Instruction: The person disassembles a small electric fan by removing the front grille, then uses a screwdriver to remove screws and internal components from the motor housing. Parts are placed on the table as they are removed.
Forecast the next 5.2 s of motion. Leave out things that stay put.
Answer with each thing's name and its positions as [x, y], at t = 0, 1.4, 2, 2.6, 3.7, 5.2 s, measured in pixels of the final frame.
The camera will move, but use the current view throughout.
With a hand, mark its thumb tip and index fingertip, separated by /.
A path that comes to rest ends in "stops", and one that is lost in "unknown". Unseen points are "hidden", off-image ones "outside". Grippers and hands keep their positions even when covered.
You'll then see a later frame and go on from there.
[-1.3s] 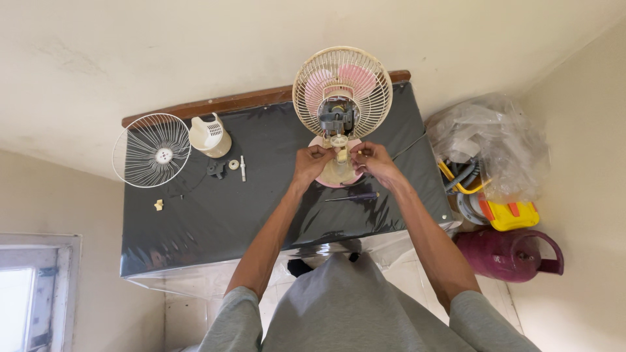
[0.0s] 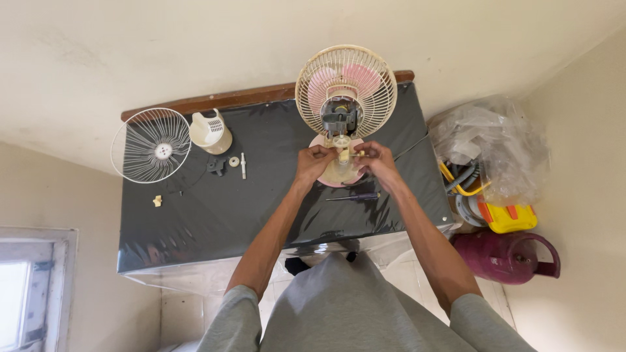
cream plastic wing nut: [361, 154] [364, 150] [361, 148] [364, 149] [352, 153] [339, 147]
left hand: [337, 151]/[334, 154] [339, 157]/[337, 153] [340, 158]/[340, 151] [334, 154]/[332, 149] [335, 155]/[333, 149] [323, 153]/[321, 147]
right hand: [357, 159]/[356, 149] [354, 149]/[354, 146] [351, 148]/[352, 144] [353, 149]/[354, 143] [345, 160]/[346, 143] [341, 151]/[340, 143]

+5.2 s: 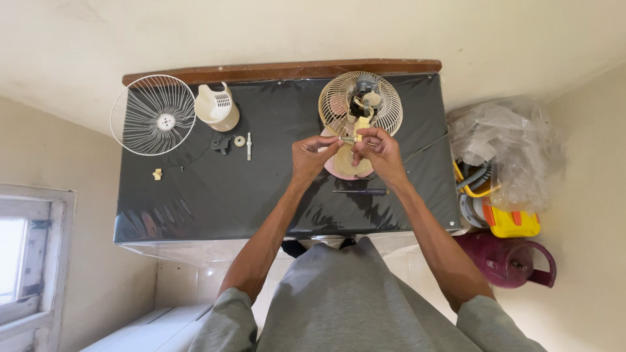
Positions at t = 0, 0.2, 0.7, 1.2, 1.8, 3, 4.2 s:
cream plastic wing nut: [358, 139] [350, 140] [338, 136] [333, 136] [318, 137] [254, 120] [242, 124]
metal pivot bolt: [347, 140] [340, 137] [329, 133] [324, 135] [308, 136] [252, 129] [243, 132]
left hand: [339, 144]/[338, 137] [332, 141]/[330, 134] [321, 137]/[319, 131] [317, 140]/[316, 134] [300, 141]/[298, 136] [250, 139]/[248, 134] [247, 145]/[244, 138]
right hand: [360, 143]/[359, 134] [353, 129]/[349, 142] [344, 132]/[340, 125] [333, 135]/[331, 131] [321, 129]/[316, 139] [257, 121]/[259, 119] [247, 124]/[247, 118]

